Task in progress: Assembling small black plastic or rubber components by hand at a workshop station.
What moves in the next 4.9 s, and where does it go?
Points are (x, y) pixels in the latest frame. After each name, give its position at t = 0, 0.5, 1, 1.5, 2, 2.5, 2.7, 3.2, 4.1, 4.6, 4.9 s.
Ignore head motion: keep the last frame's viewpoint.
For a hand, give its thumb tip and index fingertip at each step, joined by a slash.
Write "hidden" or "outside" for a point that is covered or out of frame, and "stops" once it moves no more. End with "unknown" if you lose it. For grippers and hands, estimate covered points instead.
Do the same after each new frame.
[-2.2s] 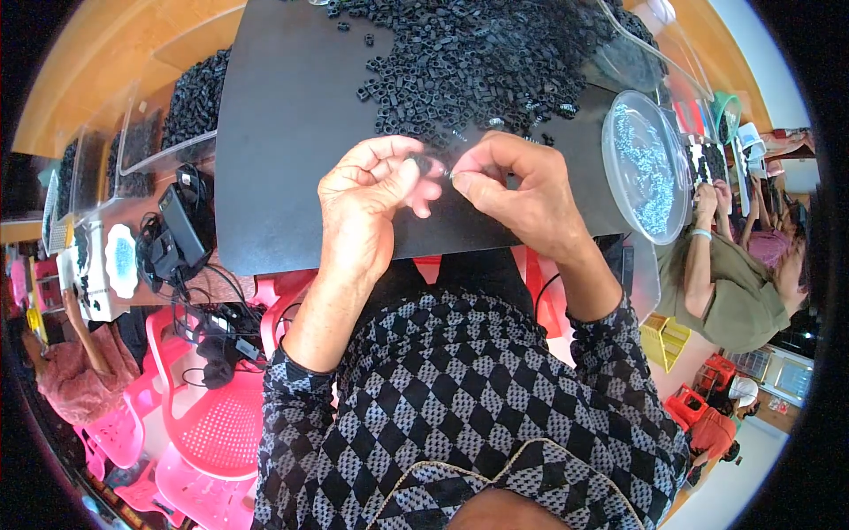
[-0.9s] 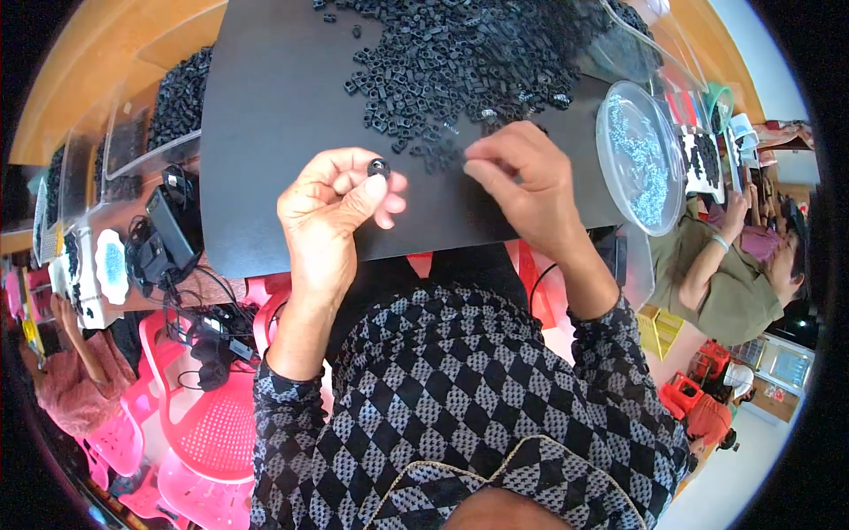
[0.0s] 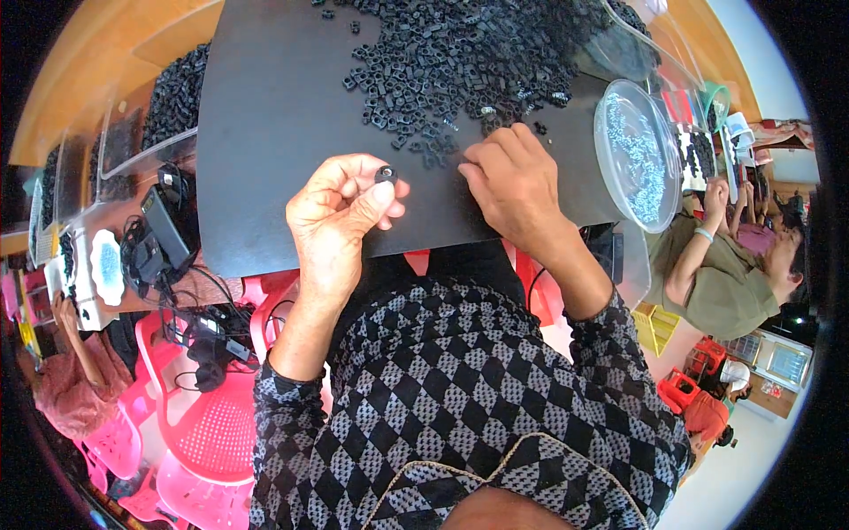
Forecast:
black plastic cord-lock housing: (385, 175) (410, 163) (415, 179) (420, 185) (423, 187) (421, 190) (420, 191) (421, 196) (419, 203) stops
small metal spring: (386, 172) (410, 159) (419, 176) hidden hidden hidden hidden hidden hidden hidden hidden
small black plastic plunger: hidden hidden hidden (440, 173) (436, 183) (433, 186) (432, 188) (433, 194) (432, 198) stops
left hand: (387, 180)/(386, 166) (415, 169)/(404, 148) (421, 192)/(406, 167) (423, 192)/(421, 174) (425, 195)/(424, 174) (425, 196)/(425, 176) (424, 199)/(422, 179) (434, 204)/(427, 187) (422, 217)/(419, 197) stops
right hand: (471, 166)/(473, 151) (433, 182)/(432, 160) (433, 196)/(440, 185) (456, 169)/(449, 166) (444, 168)/(442, 168) (440, 173)/(445, 173) (438, 183)/(447, 178) (441, 192)/(442, 186) (445, 202)/(442, 195) (439, 202)/(435, 190) (435, 201)/(433, 191)

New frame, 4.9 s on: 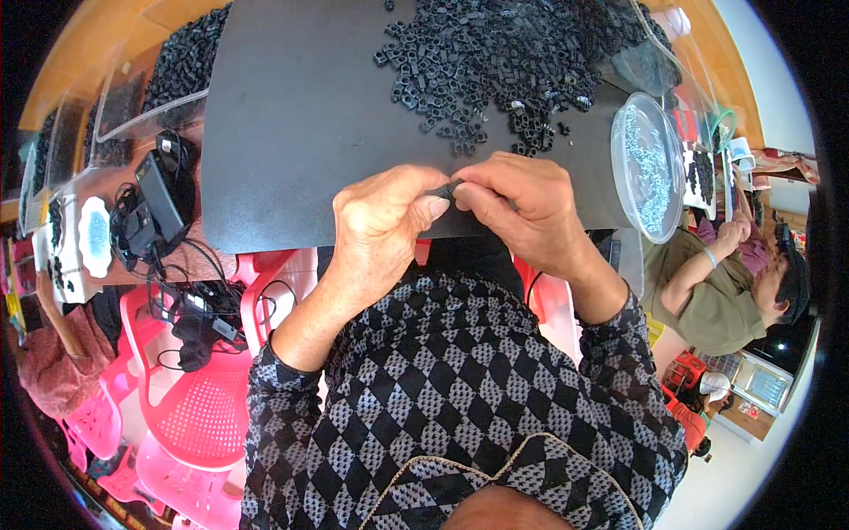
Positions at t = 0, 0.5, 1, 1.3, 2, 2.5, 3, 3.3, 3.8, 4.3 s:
black plastic cord-lock housing: (442, 191) (439, 189) (441, 187) (439, 185) (427, 171) (455, 178) hidden hidden hidden hidden
left hand: (443, 201)/(445, 183) (439, 195)/(440, 179) (435, 200)/(435, 182) (441, 189)/(440, 176) (430, 173)/(431, 168) (452, 184)/(451, 172) (397, 159)/(396, 149) (396, 147)/(403, 122) (412, 127)/(406, 119) (414, 143)/(409, 134)
right hand: (462, 190)/(461, 179) (457, 191)/(456, 177) (460, 190)/(456, 171) (463, 187)/(457, 166) (432, 195)/(438, 153) (457, 197)/(471, 158) (646, 75)/(660, 72) (683, 56)/(695, 21) (563, 114)/(563, 97) (479, 116)/(487, 113)

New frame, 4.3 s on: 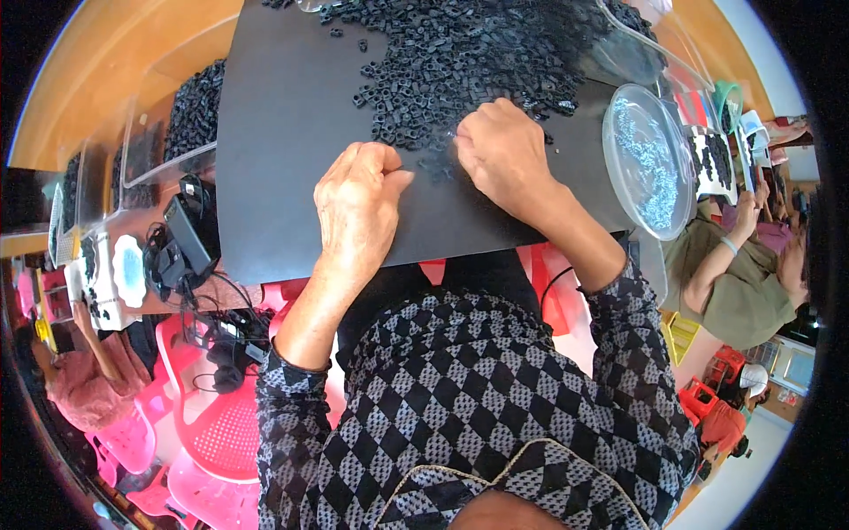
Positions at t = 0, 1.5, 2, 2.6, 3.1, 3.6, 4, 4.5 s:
black plastic cord-lock housing: hidden (437, 78) (444, 156) (423, 179) (407, 196) (404, 202) stops
small metal spring: hidden (487, 144) (457, 151) (430, 176) (410, 195) (405, 199) stops
left hand: (400, 176)/(392, 168) (431, 89)/(436, 73) (454, 167)/(447, 149) (418, 195)/(411, 177) (411, 206)/(403, 186) (409, 213)/(399, 193) (412, 215)/(404, 192) (413, 216)/(406, 195)
right hand: (462, 140)/(468, 137) (499, 155)/(506, 143) (475, 150)/(474, 136) (433, 218)/(425, 180) (532, 165)/(530, 148) (532, 178)/(532, 166) (501, 173)/(503, 161) (488, 179)/(480, 161)

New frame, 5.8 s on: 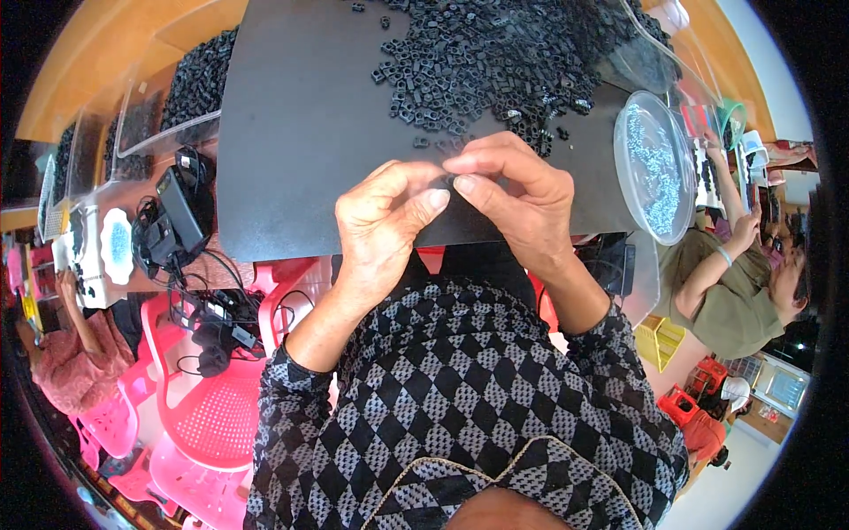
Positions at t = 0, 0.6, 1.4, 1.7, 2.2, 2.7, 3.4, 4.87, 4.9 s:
black plastic cord-lock housing: (439, 184) (446, 190) (445, 195) (446, 197) (446, 203) (444, 199) (444, 195) hidden hidden
left hand: (446, 196)/(438, 178) (454, 201)/(446, 182) (453, 208)/(445, 183) (454, 211)/(450, 192) (453, 217)/(446, 200) (447, 213)/(439, 195) (448, 203)/(442, 190) (391, 154)/(398, 133) (394, 152)/(403, 129)
right hand: (462, 184)/(454, 166) (466, 189)/(461, 175) (464, 191)/(459, 177) (469, 194)/(464, 182) (468, 198)/(460, 186) (462, 195)/(458, 181) (459, 207)/(456, 171) (679, 29)/(679, 15) (681, 27)/(680, 15)

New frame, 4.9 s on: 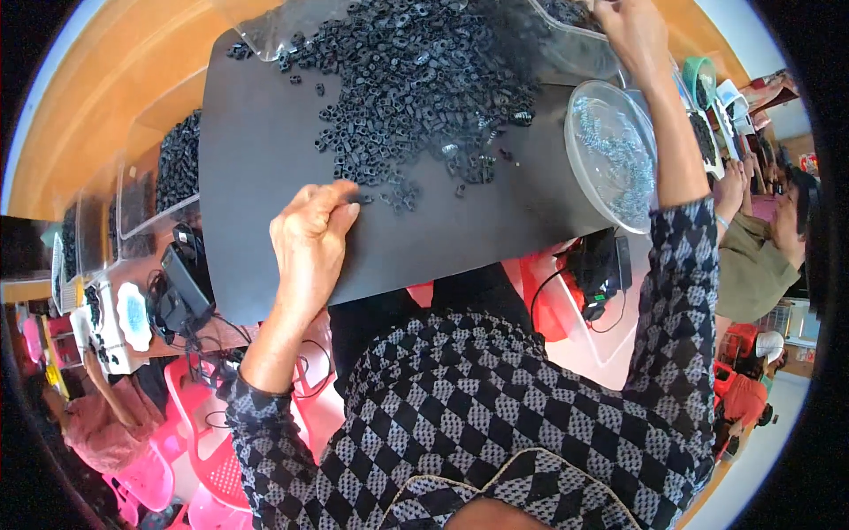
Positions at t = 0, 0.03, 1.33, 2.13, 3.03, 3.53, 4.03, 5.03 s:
black plastic cord-lock housing: hidden hidden hidden hidden (410, 120) (404, 161) (396, 156) (410, 183)
small metal spring: hidden hidden hidden (454, 149) (452, 145) (430, 169) (416, 168) (418, 172)
left hand: (346, 213)/(348, 192) (348, 210)/(351, 188) (371, 147)/(373, 138) (409, 126)/(410, 108) (404, 136)/(404, 110) (419, 177)/(410, 160) (407, 161)/(396, 149) (412, 198)/(406, 181)
right hand: outside outside (455, 139)/(459, 135) (459, 156)/(460, 138) (461, 151)/(465, 128) (439, 172)/(439, 145) (427, 169)/(426, 152) (435, 168)/(430, 150)

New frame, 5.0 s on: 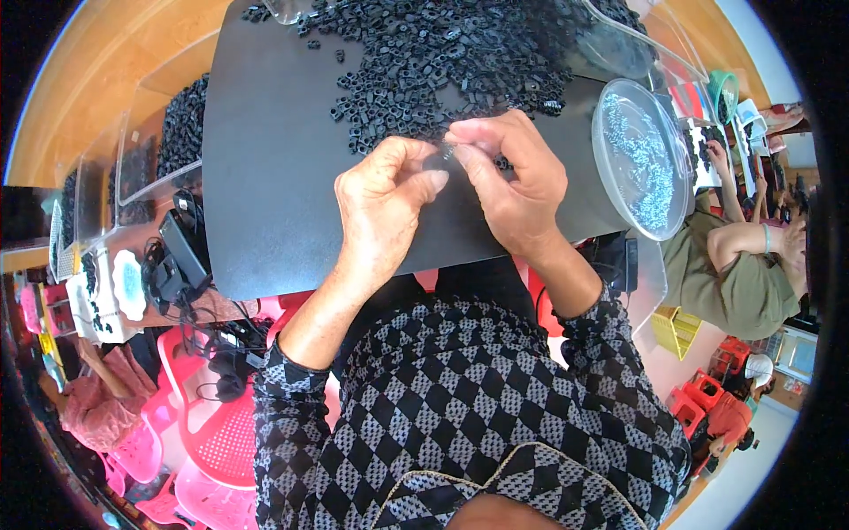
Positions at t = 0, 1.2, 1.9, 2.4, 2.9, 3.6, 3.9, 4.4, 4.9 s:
black plastic cord-lock housing: (435, 162) (390, 213) (411, 215) (417, 213) (420, 214) (421, 220) (420, 220) (420, 221) (418, 213)
small metal spring: (447, 151) (391, 210) (414, 212) hidden hidden hidden hidden hidden hidden
left hand: (436, 177)/(431, 159) (399, 220)/(390, 199) (417, 227)/(410, 206) (424, 226)/(413, 204) (425, 228)/(415, 208) (425, 234)/(419, 216) (422, 233)/(416, 216) (423, 238)/(419, 213) (423, 225)/(418, 207)
right hand: (464, 149)/(463, 129) (518, 187)/(520, 170) (466, 191)/(461, 174) (441, 208)/(434, 193) (441, 206)/(436, 189) (434, 213)/(440, 204) (437, 216)/(440, 208) (432, 215)/(443, 210) (436, 212)/(435, 202)

